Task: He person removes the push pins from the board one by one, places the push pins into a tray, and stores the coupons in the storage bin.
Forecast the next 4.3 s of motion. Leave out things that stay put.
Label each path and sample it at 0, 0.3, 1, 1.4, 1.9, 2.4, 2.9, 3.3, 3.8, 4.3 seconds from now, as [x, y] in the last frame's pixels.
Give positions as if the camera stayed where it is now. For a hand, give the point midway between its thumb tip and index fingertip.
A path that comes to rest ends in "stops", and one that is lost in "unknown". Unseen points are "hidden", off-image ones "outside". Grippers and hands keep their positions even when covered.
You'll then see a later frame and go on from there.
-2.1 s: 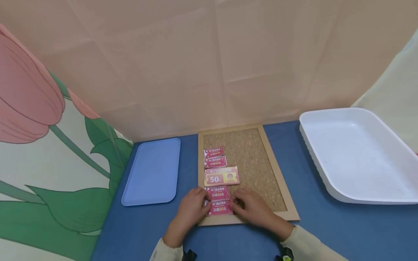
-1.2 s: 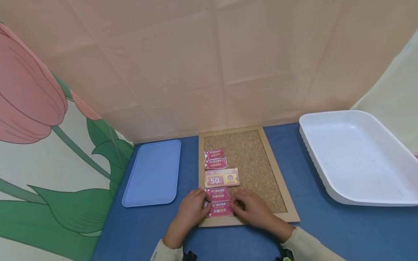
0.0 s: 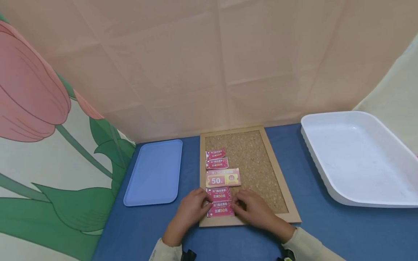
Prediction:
small pink coupon: [221, 210] [221, 210] [221, 210] [221, 210] [221, 210] [221, 210] [221, 210] [221, 209] [222, 209] [230, 196]
small silver push pin: hidden hidden hidden hidden hidden hidden [210, 202] [210, 200] [208, 197] [195, 188]
left hand: [220, 204] [220, 204] [219, 205] [220, 205] [220, 204] [219, 204] [219, 203] [219, 201] [216, 198] [203, 189]

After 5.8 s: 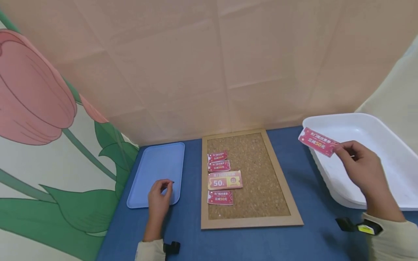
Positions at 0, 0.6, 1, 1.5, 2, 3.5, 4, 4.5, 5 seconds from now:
small pink coupon: [319, 142] [344, 140] [347, 144] [346, 149] [344, 156] hidden [335, 172] stops
small silver push pin: [173, 182] [168, 182] [166, 183] [167, 185] [168, 193] stops
left hand: [179, 183] [174, 183] [172, 184] [172, 185] [173, 186] [193, 179] [205, 178] [212, 179] [219, 187]
right hand: [344, 148] [371, 148] [376, 151] [374, 155] [374, 156] [312, 156] [279, 167] [254, 174] [242, 185]

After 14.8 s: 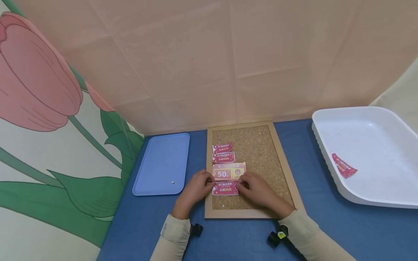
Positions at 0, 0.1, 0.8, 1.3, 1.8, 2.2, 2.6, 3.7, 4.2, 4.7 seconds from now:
small pink coupon: [225, 188] [225, 188] [225, 188] [226, 188] [232, 182] [248, 166] [269, 150] [341, 140] [346, 155] [352, 171]
small silver push pin: [216, 182] [216, 182] [215, 182] [214, 180] [212, 176] [196, 168] [179, 165] [168, 172] [170, 175] [172, 178]
left hand: [223, 184] [223, 184] [223, 184] [222, 182] [219, 177] [203, 169] [185, 166] [174, 173] stops
right hand: [245, 187] [245, 187] [245, 187] [245, 187] [252, 181] [269, 166] [294, 153] [369, 145] unknown

